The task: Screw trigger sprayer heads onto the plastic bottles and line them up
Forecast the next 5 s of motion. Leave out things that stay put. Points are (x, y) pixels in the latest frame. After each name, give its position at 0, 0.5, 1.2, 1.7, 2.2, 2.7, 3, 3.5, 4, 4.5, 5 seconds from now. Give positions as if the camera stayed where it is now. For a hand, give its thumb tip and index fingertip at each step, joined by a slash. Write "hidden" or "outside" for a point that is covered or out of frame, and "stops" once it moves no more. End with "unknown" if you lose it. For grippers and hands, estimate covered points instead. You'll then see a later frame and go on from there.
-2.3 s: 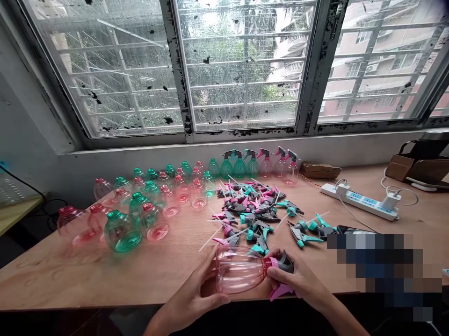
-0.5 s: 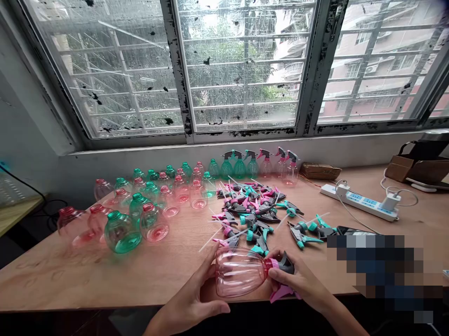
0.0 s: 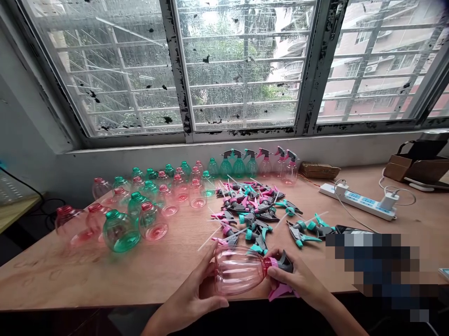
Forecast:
left hand: (224, 301)/(218, 242) (224, 299)/(218, 243) (224, 299)/(221, 245) (224, 301)/(222, 246) (223, 297)/(221, 245) (223, 300)/(220, 245) (224, 298)/(217, 242) (223, 296)/(217, 243) (220, 289)/(216, 242) (222, 293)/(218, 242) (222, 293)/(218, 243)

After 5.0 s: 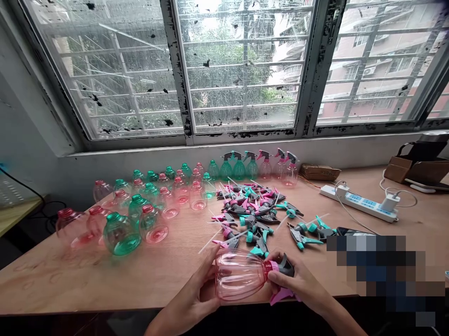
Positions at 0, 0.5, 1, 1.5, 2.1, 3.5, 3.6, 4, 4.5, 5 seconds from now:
pink ribbed plastic bottle: (240, 276) (240, 276) (241, 276) (241, 275) (241, 275) (240, 281) (240, 278) (240, 282) (239, 284) (227, 293)
pink and grey trigger sprayer head: (284, 275) (285, 275) (285, 275) (285, 273) (285, 274) (287, 291) (289, 287) (291, 288) (294, 298) (277, 299)
left hand: (223, 296)/(219, 245) (223, 301)/(218, 247) (223, 299)/(220, 247) (225, 302)/(219, 246) (222, 293)/(219, 246) (215, 287)/(218, 257) (225, 302)/(215, 252) (218, 298)/(215, 255) (228, 310)/(224, 256) outside/(220, 259)
right hand: (266, 272)/(267, 268) (266, 272)/(267, 268) (266, 271)/(266, 267) (267, 269)/(267, 265) (266, 270)/(266, 266) (269, 279)/(271, 284) (269, 281)/(270, 282) (270, 286)/(271, 289) (275, 313)/(273, 286) (258, 318)/(260, 292)

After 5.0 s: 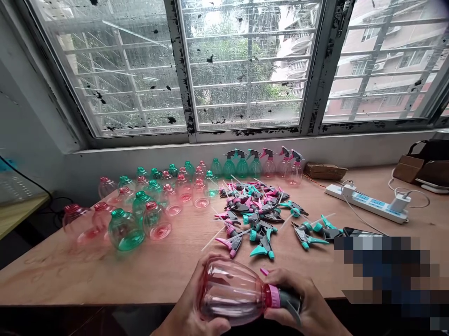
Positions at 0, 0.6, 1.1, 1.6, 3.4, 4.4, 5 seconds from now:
pink ribbed plastic bottle: (232, 292) (249, 182) (279, 174) stops
pink and grey trigger sprayer head: (284, 300) (286, 171) (284, 155) (281, 156) stops
pink ribbed plastic bottle: (201, 195) (201, 195) (201, 195) (201, 195) (216, 258) (237, 266) (242, 263)
pink and grey trigger sprayer head: (234, 244) (234, 244) (234, 244) (234, 244) (365, 238) (286, 259) (295, 266)
left hand: (224, 335)/(223, 257) (200, 279)/(205, 233) (210, 271)/(215, 240) (216, 276)/(219, 244) (221, 264)/(223, 241) (240, 285)/(224, 231) (232, 287)/(223, 234)
right hand: (263, 317)/(264, 291) (284, 179)/(287, 170) (281, 157)/(283, 153) (275, 158)/(280, 152) (359, 248)/(357, 227) (267, 269)/(266, 261) (271, 273)/(272, 266)

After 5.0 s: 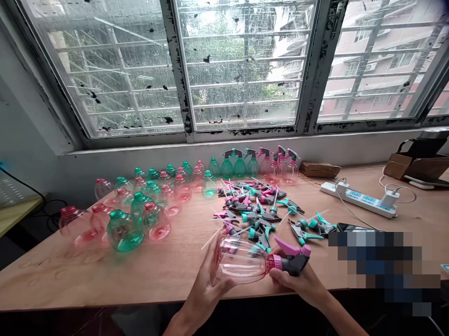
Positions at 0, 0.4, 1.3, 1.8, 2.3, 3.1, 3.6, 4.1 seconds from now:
pink and grey trigger sprayer head: (292, 261) (291, 257) (291, 251) stops
right hand: (270, 268)/(270, 262) (270, 265)/(270, 260) (273, 258)/(272, 258) (273, 257)/(272, 255) stops

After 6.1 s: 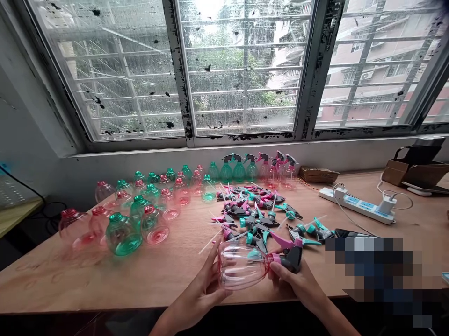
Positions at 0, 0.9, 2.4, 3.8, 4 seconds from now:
left hand: (229, 289)/(221, 239) (222, 281)/(222, 240) (233, 292)/(219, 240) (227, 293)/(222, 242) (232, 294)/(219, 237)

